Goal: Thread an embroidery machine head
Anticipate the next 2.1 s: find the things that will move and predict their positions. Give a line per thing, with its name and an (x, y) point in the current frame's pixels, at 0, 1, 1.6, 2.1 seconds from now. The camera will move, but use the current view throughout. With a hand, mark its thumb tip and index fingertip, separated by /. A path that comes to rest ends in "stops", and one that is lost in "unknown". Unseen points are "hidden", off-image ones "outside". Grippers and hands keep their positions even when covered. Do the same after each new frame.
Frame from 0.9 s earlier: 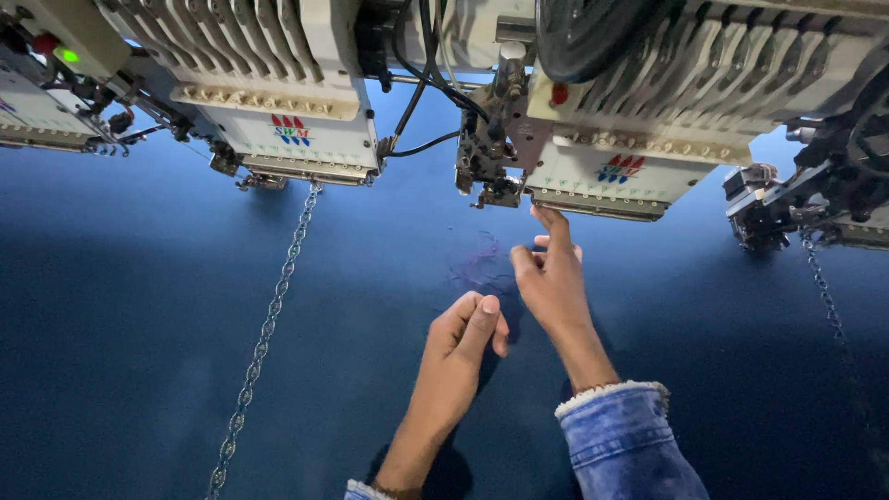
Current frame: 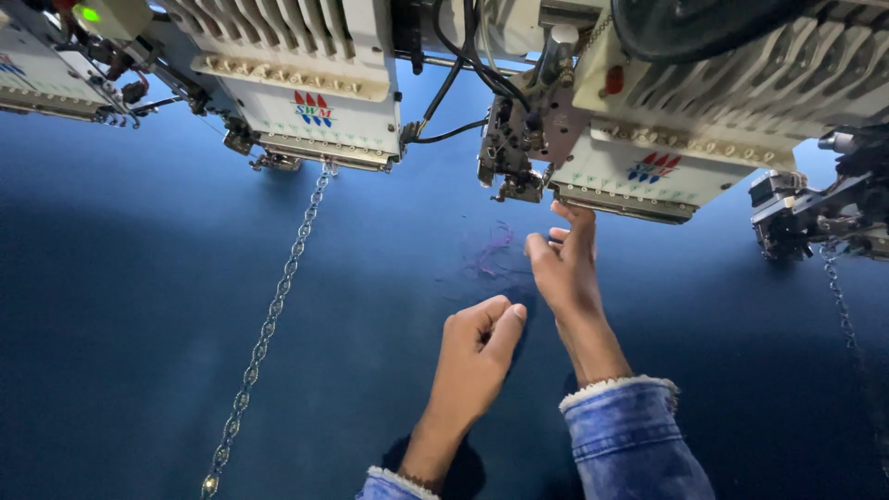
thin embroidery thread: (536, 256) (552, 302) (542, 297) (546, 290)
left hand: (519, 306)/(484, 342) (546, 451)/(486, 454) (525, 447)/(493, 478) (524, 441)/(510, 472)
right hand: (537, 240)/(555, 207) (586, 197)/(568, 192) (563, 217)/(546, 219) (571, 193)/(558, 190)

